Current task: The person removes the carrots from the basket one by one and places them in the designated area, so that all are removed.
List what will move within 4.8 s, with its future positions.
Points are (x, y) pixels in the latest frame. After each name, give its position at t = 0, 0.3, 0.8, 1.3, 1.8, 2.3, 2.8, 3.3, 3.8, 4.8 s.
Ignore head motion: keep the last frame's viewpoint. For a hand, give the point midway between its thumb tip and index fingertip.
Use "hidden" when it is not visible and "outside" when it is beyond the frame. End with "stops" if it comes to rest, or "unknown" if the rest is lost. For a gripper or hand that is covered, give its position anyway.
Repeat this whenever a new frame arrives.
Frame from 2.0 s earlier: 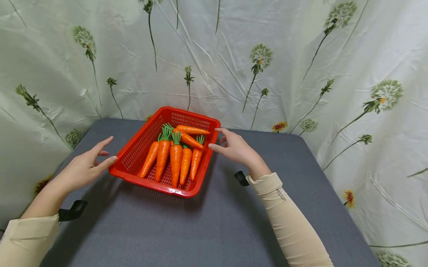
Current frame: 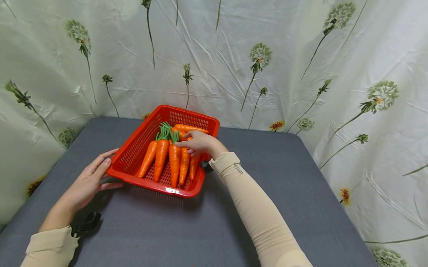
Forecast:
orange toy carrot: (175, 159) (175, 159) (175, 159) (175, 159) (173, 160) (174, 160) (177, 154) (180, 145) (197, 138) (239, 137)
right hand: (176, 143) (174, 144) (171, 149) (172, 154) (172, 154) (172, 152) (173, 144) (175, 133) (192, 125) (237, 127)

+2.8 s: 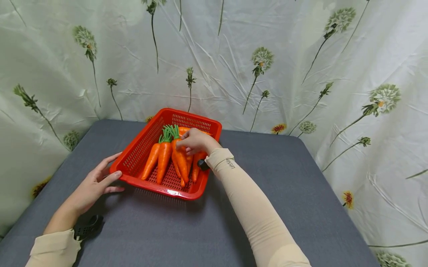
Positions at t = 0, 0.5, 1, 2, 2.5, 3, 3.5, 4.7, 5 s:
orange toy carrot: (180, 156) (183, 148) (200, 140) (241, 140) (252, 148) (261, 155) (269, 161) (276, 167) (276, 166)
right hand: (176, 147) (178, 135) (195, 127) (239, 129) (250, 139) (259, 146) (266, 152) (274, 160) (275, 158)

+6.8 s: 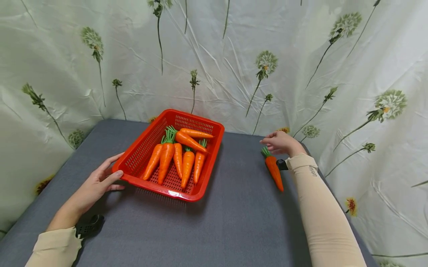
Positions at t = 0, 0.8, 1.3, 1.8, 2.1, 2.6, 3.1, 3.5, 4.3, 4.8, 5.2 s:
right hand: (263, 140) (226, 131) (203, 133) (183, 138) (174, 144) (170, 150) (165, 153) (163, 152) (160, 149) (159, 146) (164, 142)

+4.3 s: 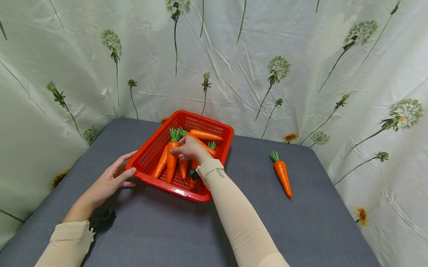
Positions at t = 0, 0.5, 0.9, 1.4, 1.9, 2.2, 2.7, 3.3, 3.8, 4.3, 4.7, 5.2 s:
orange toy carrot: (173, 158) (173, 157) (178, 152) (186, 149) (196, 143) (203, 141) (216, 136) (230, 135) (241, 143) (249, 150) (254, 155) (261, 160)
right hand: (171, 148) (171, 146) (176, 142) (185, 137) (194, 132) (201, 129) (216, 126) (232, 125) (242, 132) (250, 140) (256, 146) (262, 152)

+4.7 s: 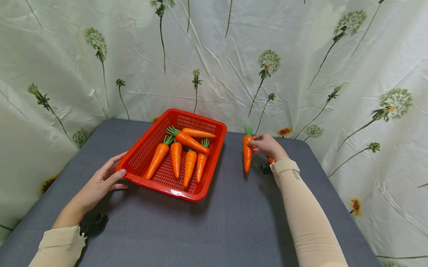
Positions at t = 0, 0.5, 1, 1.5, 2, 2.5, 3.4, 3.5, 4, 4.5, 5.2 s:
orange toy carrot: (247, 151) (254, 157) (260, 162) (262, 164) (262, 165) (260, 166) stops
right hand: (249, 142) (255, 148) (260, 153) (261, 156) (262, 156) (261, 160) (260, 155) (258, 155) (252, 145) (240, 137) (226, 131)

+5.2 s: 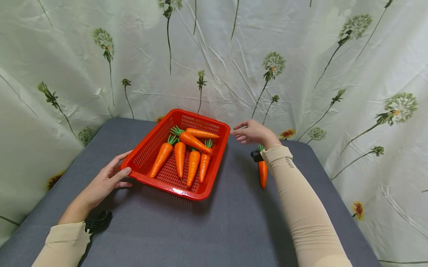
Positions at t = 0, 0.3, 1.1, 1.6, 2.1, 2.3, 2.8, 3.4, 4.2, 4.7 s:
right hand: (230, 132) (222, 130) (200, 132) (194, 136) (190, 139) (189, 141) (189, 145) (189, 145) (190, 144) (193, 140)

